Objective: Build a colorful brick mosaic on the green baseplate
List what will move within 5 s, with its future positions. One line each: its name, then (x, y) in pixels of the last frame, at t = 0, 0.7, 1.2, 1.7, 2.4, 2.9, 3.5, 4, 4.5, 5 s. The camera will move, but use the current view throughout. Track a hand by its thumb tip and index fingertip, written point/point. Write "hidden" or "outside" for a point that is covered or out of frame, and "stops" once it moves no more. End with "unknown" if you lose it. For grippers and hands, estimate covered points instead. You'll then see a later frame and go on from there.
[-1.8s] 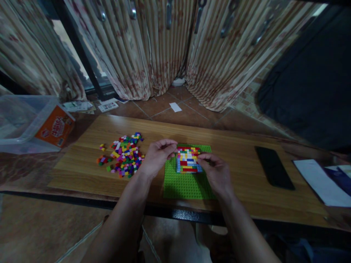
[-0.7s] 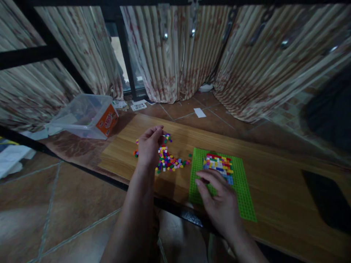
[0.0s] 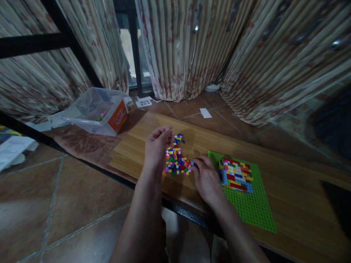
small light blue brick: (192, 164) (199, 160) (218, 161) (236, 167) (245, 174) (243, 172) (243, 172) (243, 168) hidden hidden
left hand: (174, 129)/(173, 130) (198, 146)/(197, 145) (220, 159)/(220, 163) (230, 160)/(230, 164) (222, 157)/(223, 159) (222, 158)/(221, 160) (225, 161)/(224, 162) (242, 171)/(237, 166) (250, 172)/(245, 166) (249, 175)/(245, 167)
right hand: (194, 166)/(190, 162) (199, 162)/(198, 162) (219, 163)/(217, 160) (238, 169)/(235, 162) (249, 176)/(245, 175) (246, 175)/(244, 173) (246, 175)/(247, 173) (248, 174)/(242, 167) (244, 175)/(238, 171) (245, 175)/(239, 170)

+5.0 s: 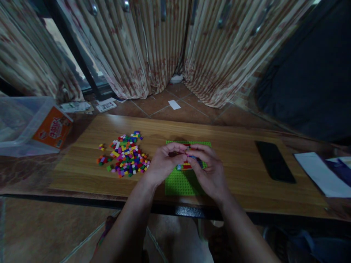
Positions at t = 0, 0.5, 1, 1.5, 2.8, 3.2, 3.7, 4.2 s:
left hand: (190, 157)/(189, 150) (179, 150)/(179, 148) (177, 151)/(178, 149) (171, 148)/(171, 147) (74, 136)/(76, 134) stops
right hand: (189, 158)/(184, 154) (194, 156)/(191, 156) (193, 156)/(190, 156) (192, 156)/(190, 157) (118, 163)/(134, 145) (120, 160)/(130, 147) (127, 155)/(137, 150) (136, 151)/(143, 153)

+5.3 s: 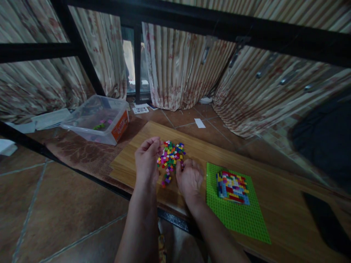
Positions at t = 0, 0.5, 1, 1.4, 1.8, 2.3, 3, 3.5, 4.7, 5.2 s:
handful of colorful bricks: hidden hidden hidden hidden hidden hidden (189, 164) (185, 164) (152, 158) (152, 158)
left hand: (163, 141)/(160, 140) (162, 142)/(160, 140) (166, 142)/(162, 140) (168, 143)/(165, 140) (168, 143)/(165, 141) (180, 144)/(177, 145) (187, 151)/(188, 151) (181, 150)/(184, 151) (147, 146)/(150, 146) (149, 146)/(151, 146)
right hand: (180, 162)/(184, 167) (181, 162)/(182, 166) (179, 163)/(181, 165) (179, 162)/(180, 165) (178, 161)/(180, 165) (195, 148)/(190, 162) (198, 143)/(190, 157) (193, 145)/(187, 151) (164, 178)/(175, 159) (173, 169)/(178, 161)

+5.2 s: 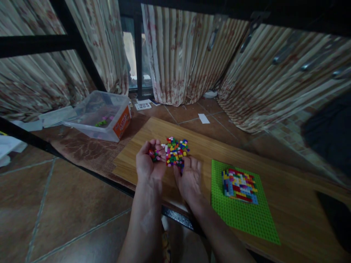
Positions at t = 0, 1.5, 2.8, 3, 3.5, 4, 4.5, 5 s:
handful of colorful bricks: (155, 155) (161, 155) (150, 155) (152, 154) (156, 154) (167, 156) (194, 160) (186, 160)
left hand: (151, 143)/(153, 142) (158, 144)/(160, 143) (148, 143)/(148, 142) (149, 143)/(150, 142) (153, 143)/(154, 143) (164, 145)/(167, 144) (187, 149)/(193, 147) (183, 147)/(187, 144)
right hand: (177, 166)/(182, 158) (180, 168)/(181, 169) (177, 168)/(178, 173) (175, 167)/(178, 173) (171, 166)/(176, 173) (185, 156)/(183, 166) (210, 134)/(203, 151) (216, 130)/(204, 142)

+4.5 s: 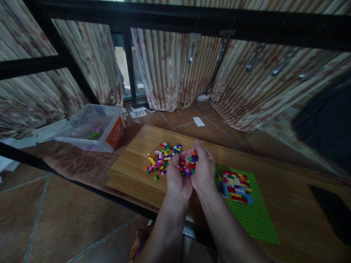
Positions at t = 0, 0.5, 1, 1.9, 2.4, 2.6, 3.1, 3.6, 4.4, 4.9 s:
handful of colorful bricks: (186, 166) (180, 165) (158, 162) (163, 162) (166, 162) (167, 163) (177, 165) (162, 163) (168, 164) (203, 178)
left hand: (180, 155)/(185, 153) (176, 153)/(179, 150) (155, 152)/(154, 149) (160, 152)/(161, 148) unknown
right hand: (199, 140)/(194, 156) (202, 136)/(192, 148) (181, 185)/(192, 174) (184, 157)/(184, 169) (186, 148)/(178, 155) (202, 165)/(198, 166) (188, 160)/(184, 158) (190, 182)/(193, 174) (195, 192)/(189, 192) (212, 175)/(208, 170)

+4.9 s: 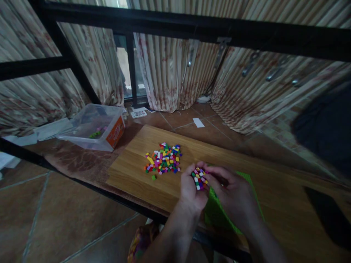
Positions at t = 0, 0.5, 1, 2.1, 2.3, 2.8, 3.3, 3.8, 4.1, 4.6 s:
handful of colorful bricks: (200, 178) (195, 171) (200, 172) (204, 174) (204, 174) (203, 174) (203, 174) (203, 174) (203, 174) (206, 175)
small green brick: hidden (248, 176) (266, 181) (237, 183) (237, 184) (238, 185) (238, 184) hidden hidden hidden
left hand: (196, 164)/(201, 164) (192, 160)/(195, 157) (197, 162)/(201, 159) (201, 163)/(206, 161) (201, 163)/(206, 161) (200, 163)/(205, 161) (200, 163)/(205, 161) (201, 163)/(204, 161) (201, 163)/(205, 161) (204, 163)/(207, 161)
right hand: (208, 175)/(205, 171) (247, 177)/(242, 172) (261, 181)/(255, 179) (236, 184)/(230, 186) (236, 185)/(231, 187) (237, 185)/(232, 188) (238, 186)/(234, 187) (240, 181)/(240, 174) (236, 180)/(235, 173) (239, 180)/(237, 175)

